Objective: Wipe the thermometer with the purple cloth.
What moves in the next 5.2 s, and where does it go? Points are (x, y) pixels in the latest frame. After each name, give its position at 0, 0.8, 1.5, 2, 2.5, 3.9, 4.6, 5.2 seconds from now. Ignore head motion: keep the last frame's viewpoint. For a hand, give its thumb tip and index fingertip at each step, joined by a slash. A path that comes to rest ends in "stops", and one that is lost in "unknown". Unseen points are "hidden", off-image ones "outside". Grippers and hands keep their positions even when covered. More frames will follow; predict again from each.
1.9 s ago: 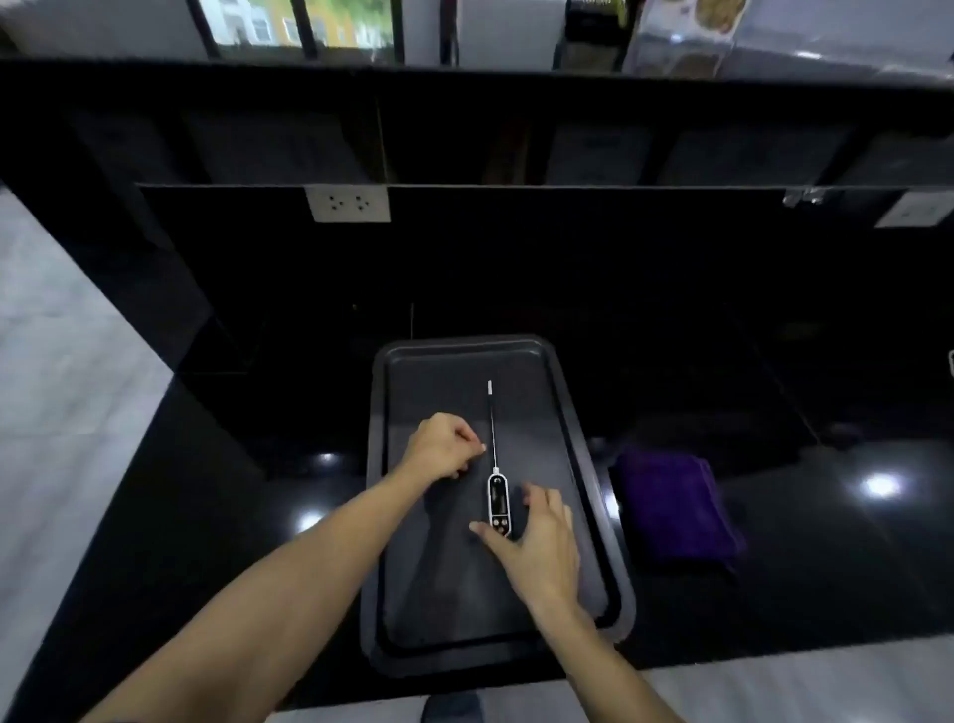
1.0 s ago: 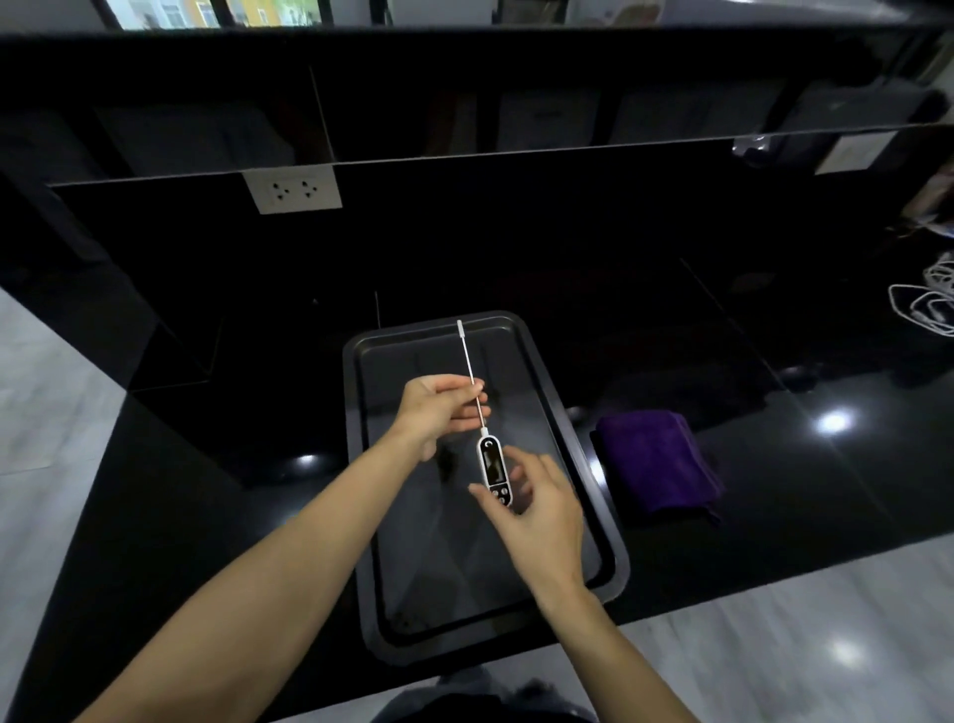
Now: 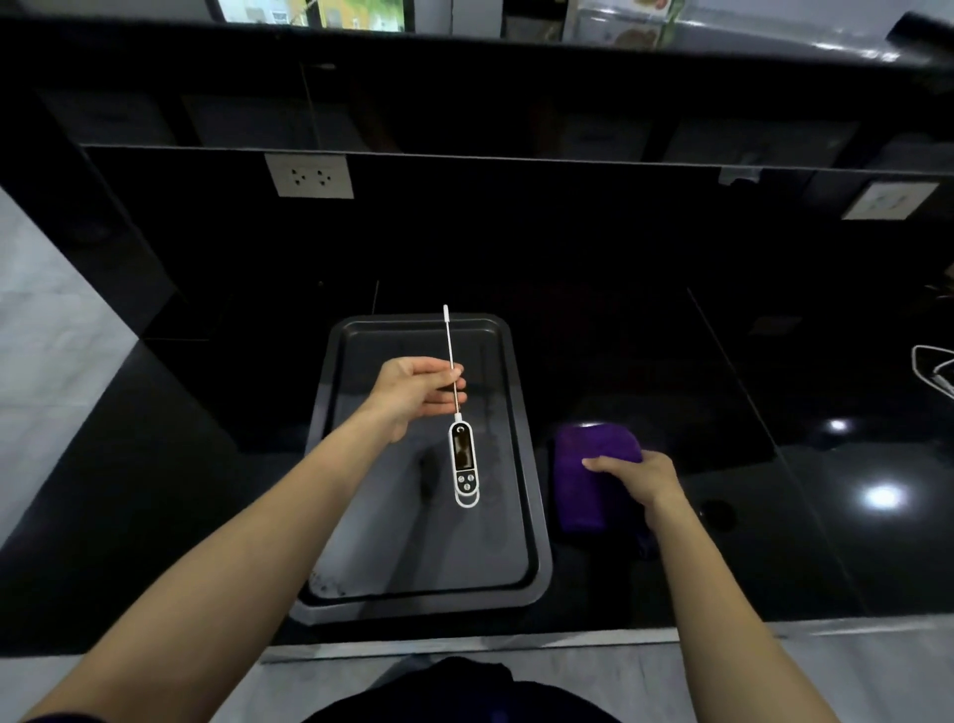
white digital probe thermometer: (459, 425) (422, 386) (412, 389) (396, 383) (400, 380) (404, 374) stops
purple cloth: (598, 477) (455, 426) (434, 436) (431, 466) (435, 457) (459, 445) (430, 444) (435, 430)
left hand: (458, 373)/(458, 371) (421, 349)/(423, 354) (407, 349)/(412, 355) (390, 332)/(396, 338) (393, 326)/(398, 332) (393, 324)/(395, 327) (395, 326)/(399, 331) (402, 323)/(401, 326)
right hand: (583, 461)/(606, 459) (461, 458)/(434, 394) (436, 471)/(410, 408) (441, 496)/(406, 436) (446, 489)/(410, 433) (482, 480)/(453, 428) (441, 460)/(410, 416) (446, 435)/(424, 385)

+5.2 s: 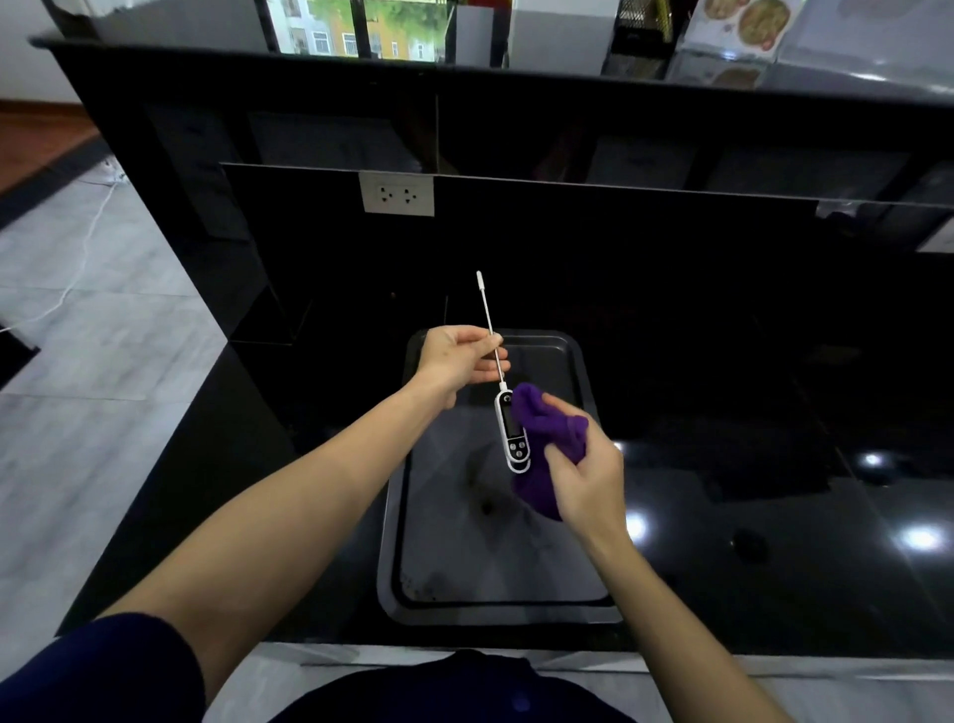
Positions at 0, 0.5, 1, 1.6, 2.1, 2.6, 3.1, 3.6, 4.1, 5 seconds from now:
white digital probe thermometer: (504, 391) (522, 392) (514, 383) (500, 382) (481, 388) (479, 392) (472, 384) (474, 462) (472, 463) (506, 439)
purple cloth: (547, 444) (539, 462) (530, 467) (537, 473) (524, 447) (519, 438) (536, 457) (561, 427) (540, 413) (562, 387)
left hand: (499, 339)/(499, 341) (518, 339)/(519, 340) (507, 329)/(508, 332) (495, 331)/(491, 335) (485, 337)/(476, 341) (483, 344)/(472, 349) (469, 334)/(465, 338) (517, 423)/(522, 419) (515, 424)/(518, 424) (466, 478)/(475, 464)
right hand: (550, 450)/(537, 400) (550, 449)/(544, 422) (540, 458)/(527, 431) (545, 456)/(538, 413) (520, 465)/(500, 418) (529, 459)/(493, 413) (544, 459)/(532, 410) (582, 409)/(563, 395) (558, 393)/(536, 385) (579, 363)/(576, 361)

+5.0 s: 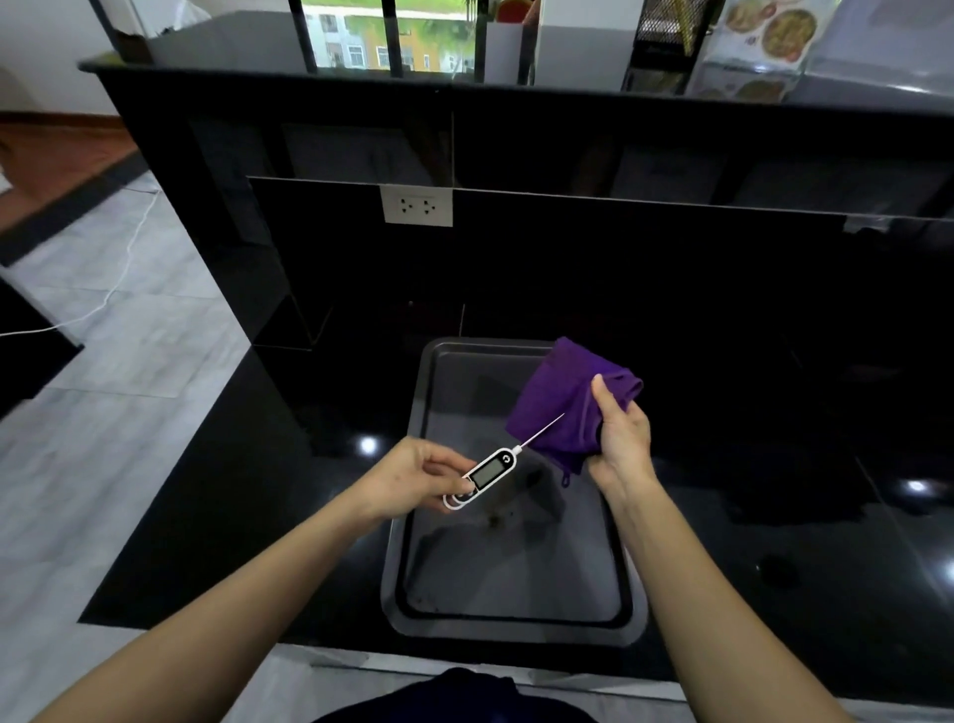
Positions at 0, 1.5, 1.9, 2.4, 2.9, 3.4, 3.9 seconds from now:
white digital probe thermometer: (513, 452) (523, 430) (525, 431) (508, 435) (513, 431) (508, 393) (514, 403)
purple cloth: (572, 401) (546, 418) (556, 404) (582, 379) (553, 387) (512, 429) (514, 452)
left hand: (472, 490)/(481, 476) (490, 476)/(495, 454) (488, 481)/(494, 462) (473, 486)/(480, 465) (478, 481)/(485, 459) (488, 445)/(488, 429) (491, 401)/(482, 400)
right hand: (591, 378)/(588, 376) (549, 390)/(553, 384) (563, 374)/(566, 369) (600, 354)/(604, 348) (563, 357)/(564, 355) (504, 404)/(504, 400) (505, 409)/(506, 412)

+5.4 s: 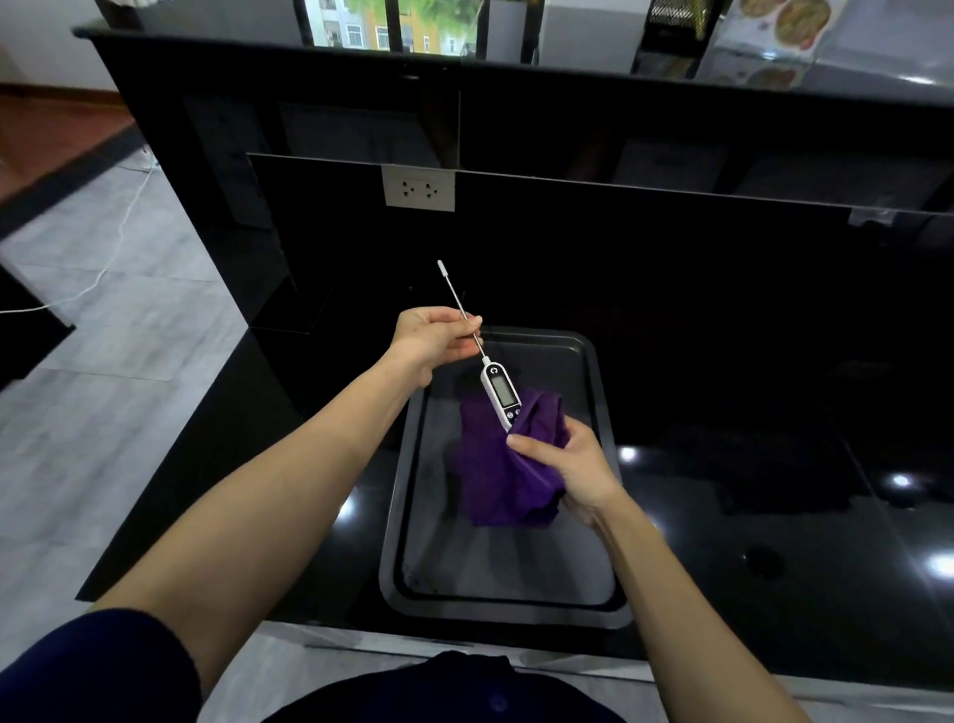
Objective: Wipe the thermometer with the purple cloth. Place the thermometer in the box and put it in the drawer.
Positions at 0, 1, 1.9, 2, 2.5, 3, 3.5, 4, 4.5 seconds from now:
white digital probe thermometer: (489, 364) (493, 393) (554, 474) (554, 472) (540, 467) (545, 472) stops
purple cloth: (510, 462) (517, 463) (685, 480) (686, 488) stops
white drawer: hidden hidden hidden hidden hidden (442, 655) (442, 655) (428, 643) (416, 665)
left hand: (480, 323)/(476, 324) (494, 348)/(491, 346) (559, 437)/(548, 429) (557, 437)/(546, 430) (554, 434)/(542, 436) (558, 481)/(543, 487) (488, 682)/(488, 685) (417, 637)/(439, 643) (385, 667)/(430, 673)
right hand: (511, 442)/(513, 420) (512, 425)/(512, 422) (664, 519)/(657, 458) (652, 526)/(658, 466) (639, 536)/(663, 468) (643, 640)/(660, 584) (608, 668)/(650, 612) stops

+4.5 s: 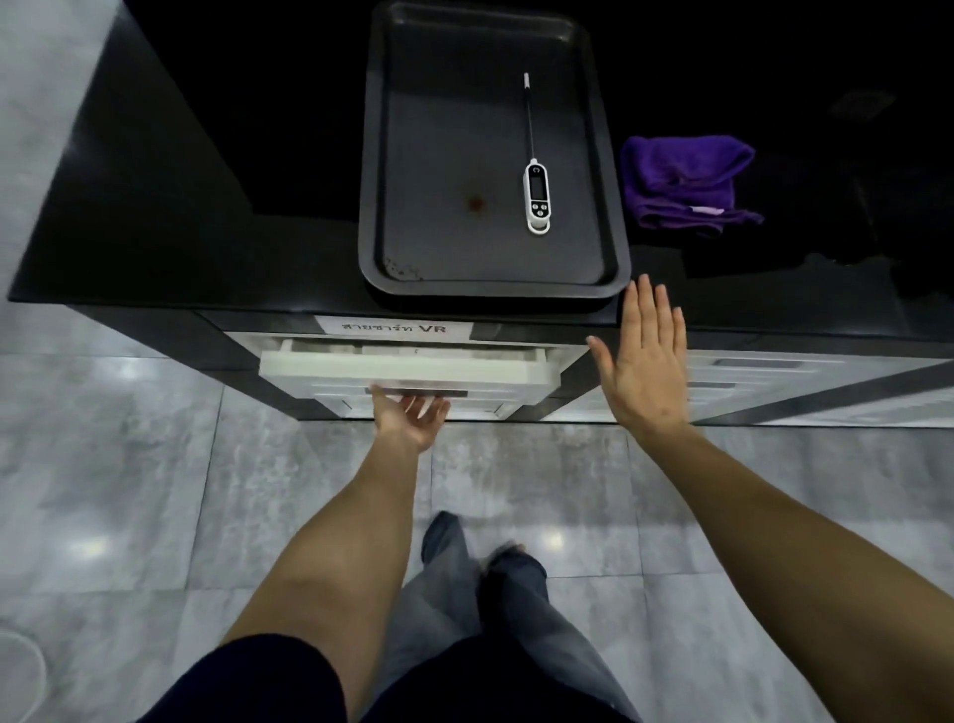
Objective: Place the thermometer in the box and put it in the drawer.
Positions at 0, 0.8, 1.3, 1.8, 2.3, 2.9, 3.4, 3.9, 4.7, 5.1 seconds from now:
white digital probe thermometer: (534, 165) (534, 165) (534, 165) (534, 165) (534, 165) (534, 165) (534, 163) (535, 144) (472, 147) (411, 154)
white drawer: (408, 373) (419, 414) stops
clear plastic blister package: hidden (416, 404) (416, 404) (415, 389) (429, 417) (381, 328) (407, 115) (400, 91) (365, 71) (343, 67)
left hand: (378, 378)/(421, 387) (347, 429)/(333, 436) unknown
right hand: (597, 334)/(638, 287) (608, 328)/(638, 287) (604, 330)/(638, 287) (604, 328)/(638, 287) (603, 334)/(638, 287) (653, 260)/(650, 253) (529, 174)/(553, 191) (526, 168)/(546, 175) (480, 183)/(474, 170) (429, 196)/(438, 167)

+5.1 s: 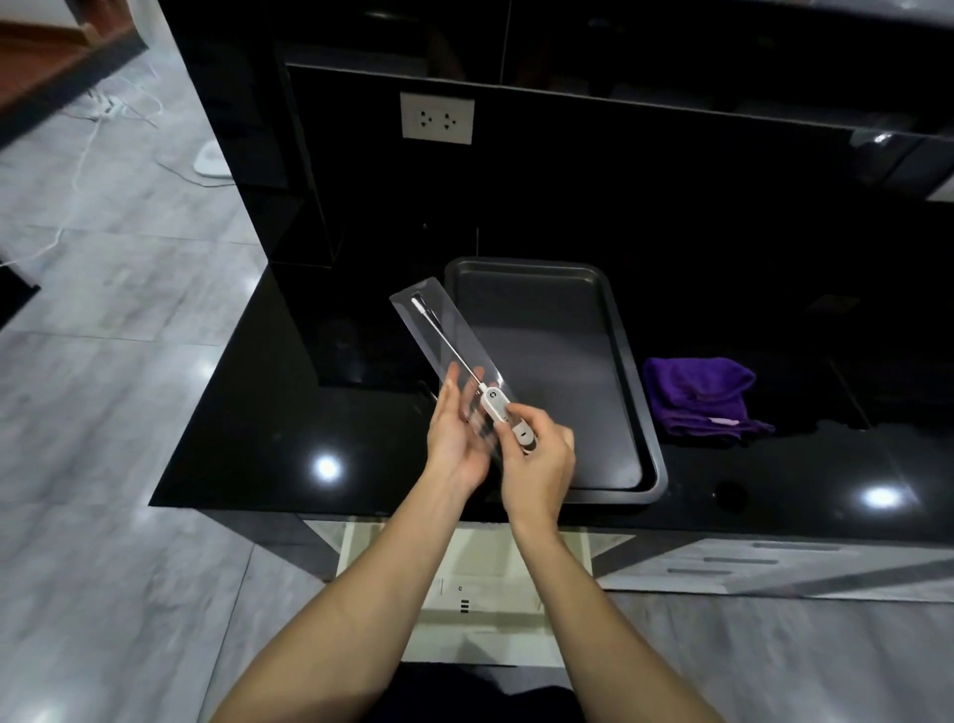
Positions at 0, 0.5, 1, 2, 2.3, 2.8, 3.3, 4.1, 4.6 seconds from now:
white digital probe thermometer: (484, 389) (466, 399) (401, 399) (381, 415) (379, 396) (363, 337) (373, 319) (397, 312) (374, 266)
clear plastic blister package: (461, 370) (451, 377) (395, 386) (381, 403) (375, 385) (352, 325) (351, 300) (372, 290) (389, 285)
white cardboard backing card: (470, 598) (470, 598) (470, 598) (461, 606) (467, 597) (517, 516) (526, 474) (495, 433) (455, 390)
left hand: (452, 384)/(463, 364) (440, 386)/(450, 366) (379, 389)/(384, 371) (356, 408)/(366, 387) (356, 386)/(364, 369) (346, 318)/(353, 304) (351, 298)/(360, 288) (381, 290)/(391, 288) (379, 308)/(409, 303)
right hand: (501, 426)/(508, 405) (483, 441)/(482, 428) (485, 553)/(486, 571) (492, 604)/(485, 593) (505, 581)/(494, 572) (563, 531)/(560, 537) (563, 489)/(557, 494) (522, 455)/(525, 459) (502, 429)/(505, 438)

